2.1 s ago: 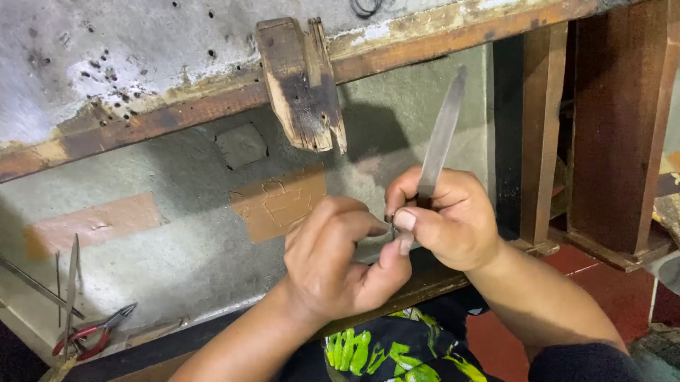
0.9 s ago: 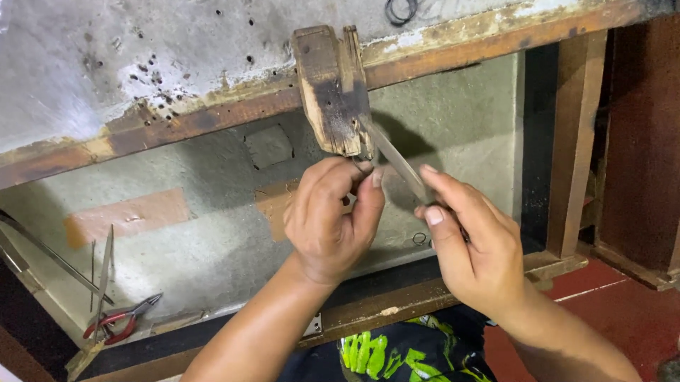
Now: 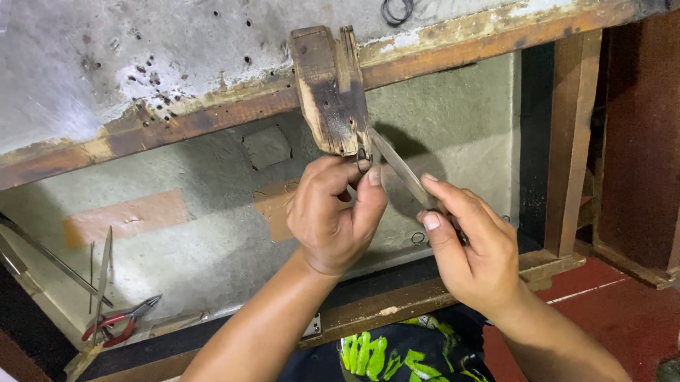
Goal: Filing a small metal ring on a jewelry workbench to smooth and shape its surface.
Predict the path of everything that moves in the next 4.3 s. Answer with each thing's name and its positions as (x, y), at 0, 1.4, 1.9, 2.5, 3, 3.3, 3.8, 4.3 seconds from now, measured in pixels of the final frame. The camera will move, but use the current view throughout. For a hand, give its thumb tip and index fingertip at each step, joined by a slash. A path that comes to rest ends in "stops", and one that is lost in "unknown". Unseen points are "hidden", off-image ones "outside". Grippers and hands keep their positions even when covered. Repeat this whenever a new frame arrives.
flat steel hand file: (404, 172) (393, 161) (396, 163) (387, 160) (390, 163) (384, 133) (397, 169) (366, 135)
right hand: (433, 218)/(431, 183) (428, 199)/(415, 178) (427, 200)/(416, 176) (421, 199)/(410, 173) (416, 207)/(416, 182) (416, 191)/(416, 163) (422, 212)/(425, 189) (414, 186)/(398, 162)

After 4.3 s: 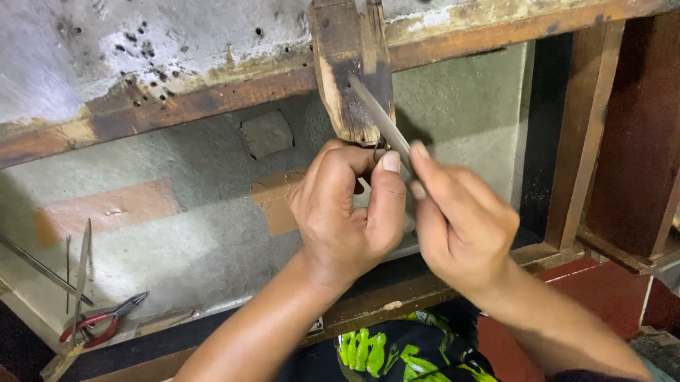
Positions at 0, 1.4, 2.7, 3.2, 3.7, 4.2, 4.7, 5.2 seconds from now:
flat steel hand file: (384, 123) (396, 141) (386, 125) (469, 150) (507, 188) (519, 223) (536, 219) (503, 228)
small metal ring: (380, 154) (377, 152) (377, 152) (433, 200) (454, 239) (452, 237) (460, 229) (451, 225)
left hand: (384, 158)/(373, 175) (385, 158)/(373, 173) (385, 158)/(370, 173) (434, 218)/(432, 213) (446, 251)/(442, 250) (442, 231)/(452, 220) (452, 237)/(456, 221) (444, 231)/(452, 215)
right hand: (431, 178)/(419, 153) (426, 196)/(428, 165) (422, 184)/(422, 153) (453, 207)/(438, 175) (463, 240)/(447, 219) (461, 240)/(466, 229) (465, 237)/(469, 224) (440, 247)/(463, 235)

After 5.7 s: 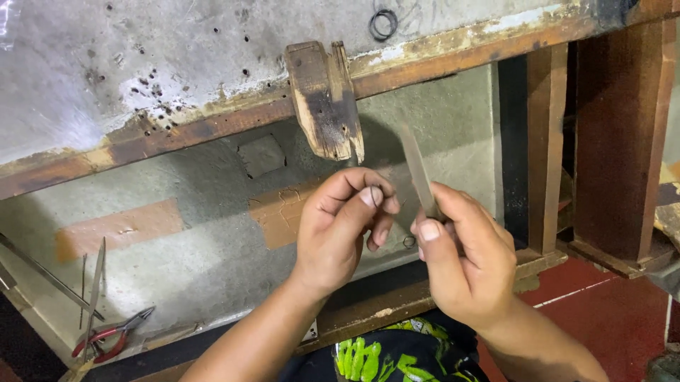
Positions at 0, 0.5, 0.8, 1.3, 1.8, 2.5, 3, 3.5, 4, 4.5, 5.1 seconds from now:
flat steel hand file: (419, 173) (372, 150) (355, 141) (356, 147) (411, 166) (421, 204) (443, 200) (471, 207) (490, 224) (475, 162) (434, 136)
small metal ring: (376, 195) (354, 163) (355, 163) (355, 163) (387, 208) (393, 232) (401, 240) (410, 234) (413, 236) (426, 236) (414, 226)
left hand: (376, 192)/(389, 195) (354, 168)/(353, 189) (354, 166)/(342, 195) (357, 168)/(351, 188) (377, 209)/(378, 193) (386, 233)/(391, 214) (390, 238)/(387, 214) (397, 243)/(394, 224) (394, 240)/(397, 223) (411, 246)/(415, 241) (418, 246)/(415, 237)
right hand: (429, 225)/(423, 188) (405, 210)/(403, 172) (396, 200)/(390, 163) (403, 199)/(395, 171) (399, 225)/(402, 211) (401, 254)/(406, 234) (414, 250)/(420, 232) (425, 247)/(434, 222) (419, 244)/(440, 238) (434, 225)/(432, 218) (422, 191)/(412, 178)

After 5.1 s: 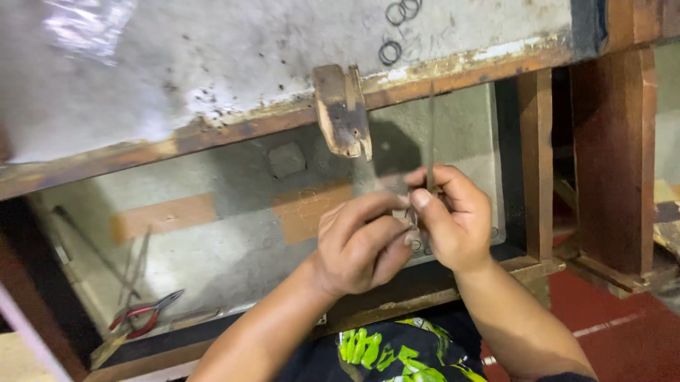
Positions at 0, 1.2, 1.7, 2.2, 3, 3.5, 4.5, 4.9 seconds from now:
flat steel hand file: (430, 143) (399, 140) (395, 139) (429, 205) (382, 157) (387, 141) (399, 169) (400, 172)
small metal ring: (411, 216) outside outside (399, 319) (386, 251) (347, 183) (367, 156) (368, 151)
left hand: (413, 228)/(410, 220) outside outside (409, 337)/(390, 322) (393, 282)/(359, 254) (348, 192)/(332, 184) (369, 160)/(356, 162) (370, 156)/(357, 152)
right hand: (420, 190)/(411, 179) (402, 177)/(398, 164) (399, 177)/(393, 164) (422, 283)/(406, 259) (400, 241)/(392, 246) (403, 188)/(376, 177) (422, 201)/(413, 175) (424, 203)/(415, 178)

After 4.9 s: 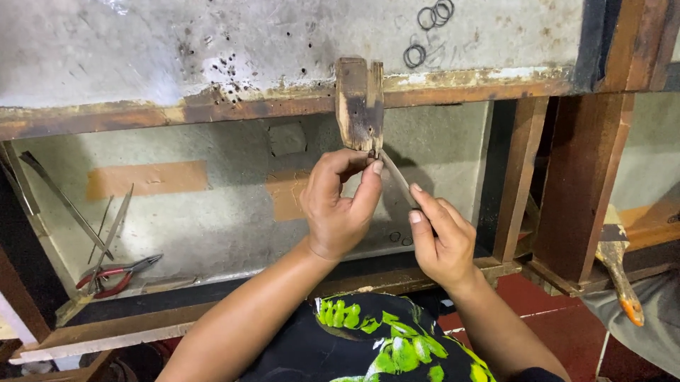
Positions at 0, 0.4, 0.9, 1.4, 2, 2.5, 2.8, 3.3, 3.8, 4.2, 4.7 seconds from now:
flat steel hand file: (398, 179) (403, 176) (388, 160) (400, 169) (379, 135) (365, 135) (383, 159) (389, 162) (388, 162) (381, 150) (381, 153)
right hand: (416, 212)/(412, 188) (419, 210)/(415, 187) (412, 196)/(404, 173) (420, 201)/(415, 181) (405, 178)/(396, 156) (400, 174)/(386, 152) (411, 193)/(398, 175) (414, 189)/(401, 173) (412, 188)/(400, 171) (412, 185)/(399, 166) (409, 186)/(395, 167)

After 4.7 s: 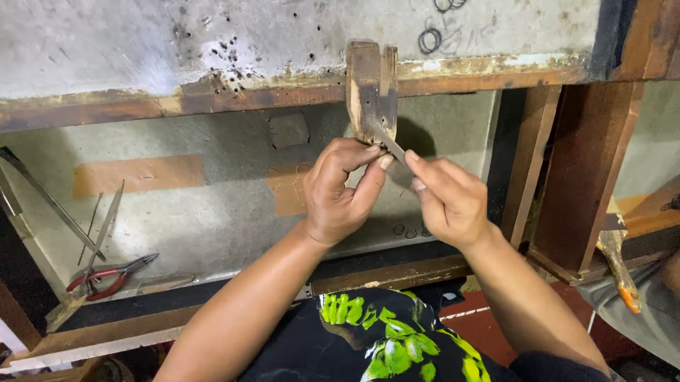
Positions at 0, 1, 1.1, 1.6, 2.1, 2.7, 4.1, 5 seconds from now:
flat steel hand file: (390, 144) (497, 200) (500, 211) (510, 221) (468, 230) (466, 213) (429, 215) (432, 214)
small metal ring: (384, 151) (421, 243) (421, 249) (429, 255) (421, 241) (418, 267) (399, 244) (396, 242)
left hand: (385, 158)/(377, 152) (412, 255)/(406, 225) (412, 259)/(408, 229) (419, 267)/(420, 235) (410, 238)/(415, 227) (426, 290)/(411, 264) (396, 256)/(395, 240) (390, 243)/(395, 236)
right hand: (418, 179)/(404, 159) (424, 253)/(421, 244) (425, 258)/(426, 250) (426, 262)/(430, 257) (423, 254)/(421, 258) (427, 265)/(411, 256) (409, 242)/(402, 239) (404, 239)/(400, 235)

